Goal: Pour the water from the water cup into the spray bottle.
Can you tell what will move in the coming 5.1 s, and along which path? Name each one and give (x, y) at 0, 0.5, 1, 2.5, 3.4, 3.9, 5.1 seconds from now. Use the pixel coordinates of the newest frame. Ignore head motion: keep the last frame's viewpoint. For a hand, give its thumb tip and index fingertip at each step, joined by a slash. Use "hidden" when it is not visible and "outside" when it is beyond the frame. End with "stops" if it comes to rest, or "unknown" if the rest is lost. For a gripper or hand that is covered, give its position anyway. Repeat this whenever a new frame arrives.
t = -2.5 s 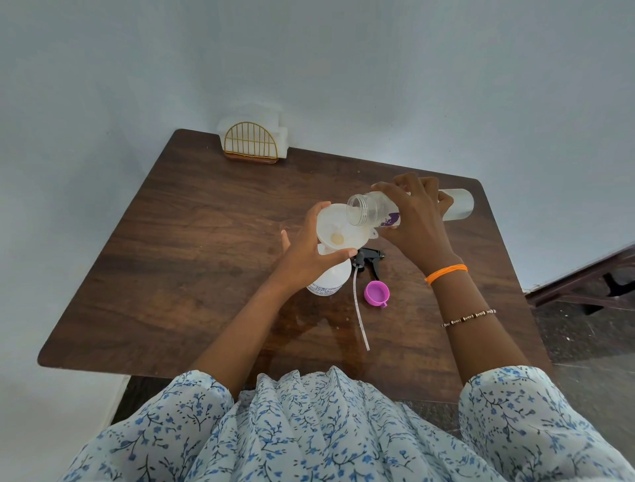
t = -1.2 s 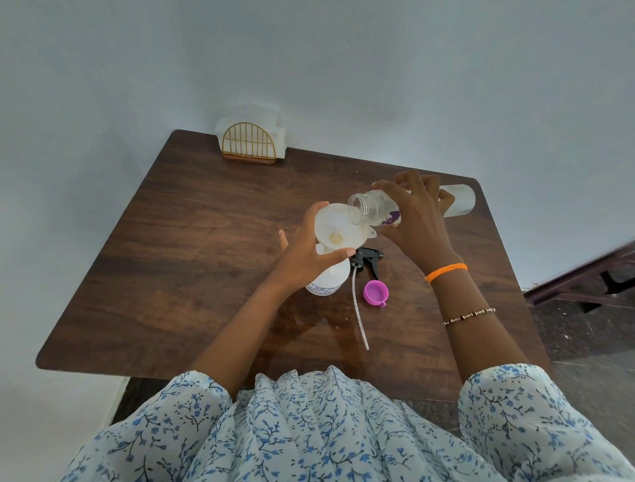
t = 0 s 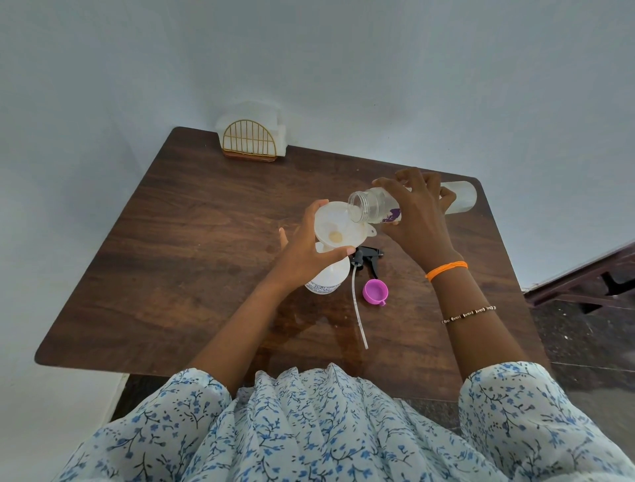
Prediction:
clear water bottle with purple print: (411, 202) (411, 202) (411, 201) (413, 199) (414, 199) (414, 201) (408, 141)
left hand: (352, 243)/(326, 198) (353, 243)/(325, 198) (353, 243)/(326, 198) (351, 244)/(326, 199) (351, 243)/(325, 198) (353, 243)/(325, 198) (388, 172)/(378, 131)
right hand: (378, 219)/(377, 184) (379, 222)/(376, 186) (377, 220)/(377, 184) (390, 216)/(378, 183) (387, 216)/(380, 183) (383, 218)/(379, 184) (396, 134)/(421, 108)

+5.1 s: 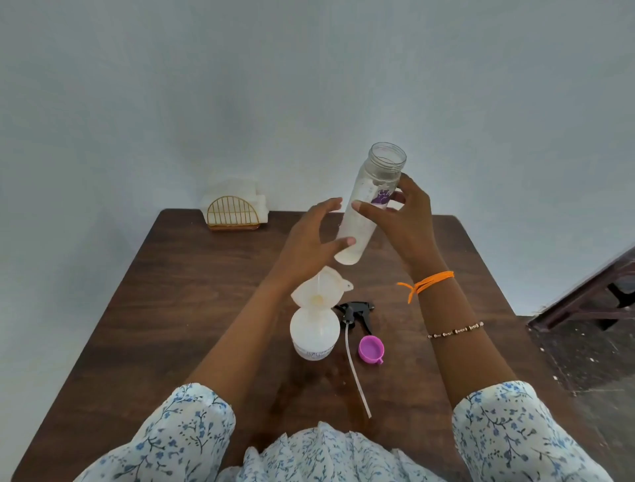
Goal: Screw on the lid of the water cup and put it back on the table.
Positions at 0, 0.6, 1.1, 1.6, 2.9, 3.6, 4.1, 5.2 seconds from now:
clear water bottle with purple print: (368, 206) (357, 198) (350, 201) (335, 186) (323, 141) (327, 149) (323, 145) (328, 153)
pink bottle lid: (371, 349) (371, 349) (365, 345) (384, 218) (339, 46) (343, 49) (339, 50) (343, 44)
left hand: (355, 236)/(340, 199) (367, 221)/(351, 195) (358, 224)/(343, 198) (345, 203)/(325, 176) (334, 150)/(313, 120) (339, 159)/(327, 129) (336, 151)/(321, 120) (332, 158)/(335, 135)
right hand: (355, 203)/(374, 176) (363, 297)/(361, 287) (360, 352)/(362, 330) (372, 221)/(374, 198) (354, 40)/(334, 25) (347, 56)/(330, 38) (355, 36)/(345, 25) (363, 44)/(342, 29)

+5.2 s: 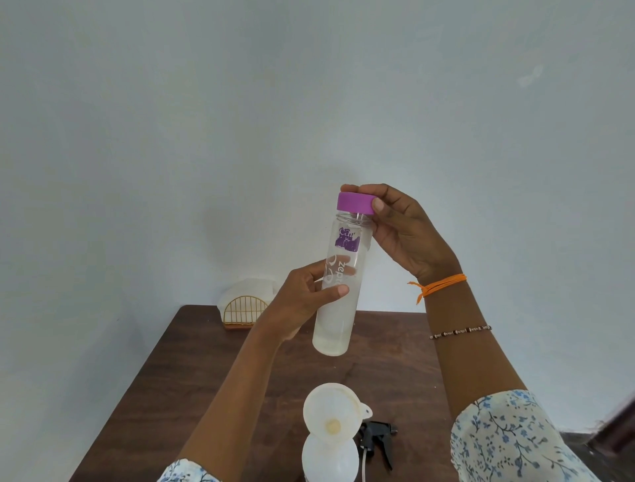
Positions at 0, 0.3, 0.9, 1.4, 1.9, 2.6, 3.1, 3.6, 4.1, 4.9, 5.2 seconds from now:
clear water bottle with purple print: (343, 278) (339, 274) (351, 287) (348, 283) (350, 295) (333, 284) (334, 274) (334, 267) (332, 267) (341, 277) (343, 272)
pink bottle lid: (355, 204) (353, 206) (369, 213) (369, 214) (364, 220) (343, 221) (342, 211) (340, 206) (341, 206) (353, 215) (353, 214)
left hand: (347, 284)/(350, 262) (350, 276)/(340, 250) (359, 293)/(360, 273) (360, 282)/(345, 255) (357, 292)/(358, 280) (347, 283)/(331, 259) (347, 275)/(332, 252) (347, 271)/(329, 245) (346, 269)/(327, 243) (347, 284)/(344, 262) (357, 281)/(343, 258)
right hand: (372, 200)/(354, 189) (352, 206)/(356, 197) (380, 198)/(351, 190) (345, 213)/(346, 199) (365, 212)/(345, 203) (369, 208)/(358, 206) (367, 209)/(358, 204) (382, 199)/(366, 200) (375, 196)/(365, 189) (348, 215)/(344, 202) (347, 217)/(345, 199)

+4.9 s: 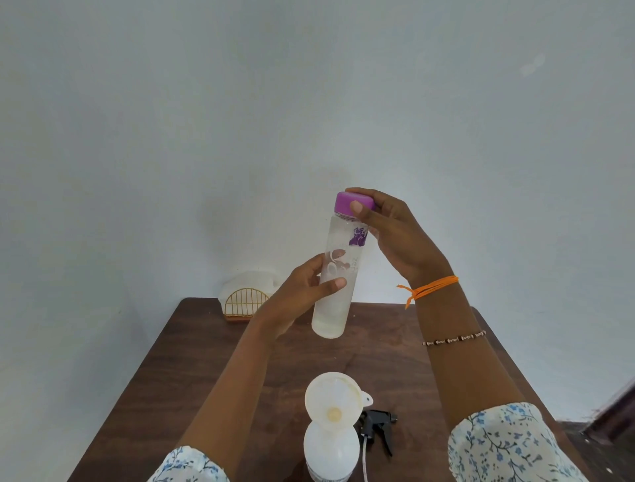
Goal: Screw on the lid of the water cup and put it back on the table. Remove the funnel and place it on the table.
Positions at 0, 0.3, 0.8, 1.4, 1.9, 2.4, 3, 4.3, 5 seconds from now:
clear water bottle with purple print: (341, 267) (344, 263) (346, 262) (334, 290) (312, 284) stops
pink bottle lid: (353, 205) (353, 204) (359, 207) (341, 244) (317, 260) stops
white plastic funnel: (334, 400) (334, 400) (334, 400) (334, 400) (334, 400) (334, 400) (334, 400) (346, 393) (363, 388)
left hand: (348, 274)/(345, 253) (358, 271)/(343, 249) (358, 268)/(339, 248) (341, 296)/(328, 278) (304, 305)/(296, 296) (295, 303)/(292, 296) (303, 311)/(306, 304) (342, 427)/(331, 407) (337, 426)/(329, 406)
right hand: (349, 205)/(345, 193) (348, 207)/(345, 190) (351, 206)/(359, 192) (325, 254)/(341, 236) (305, 272)/(319, 253) (304, 268)/(318, 249) (318, 270)/(322, 261) (369, 388)/(356, 375) (378, 392)/(368, 381)

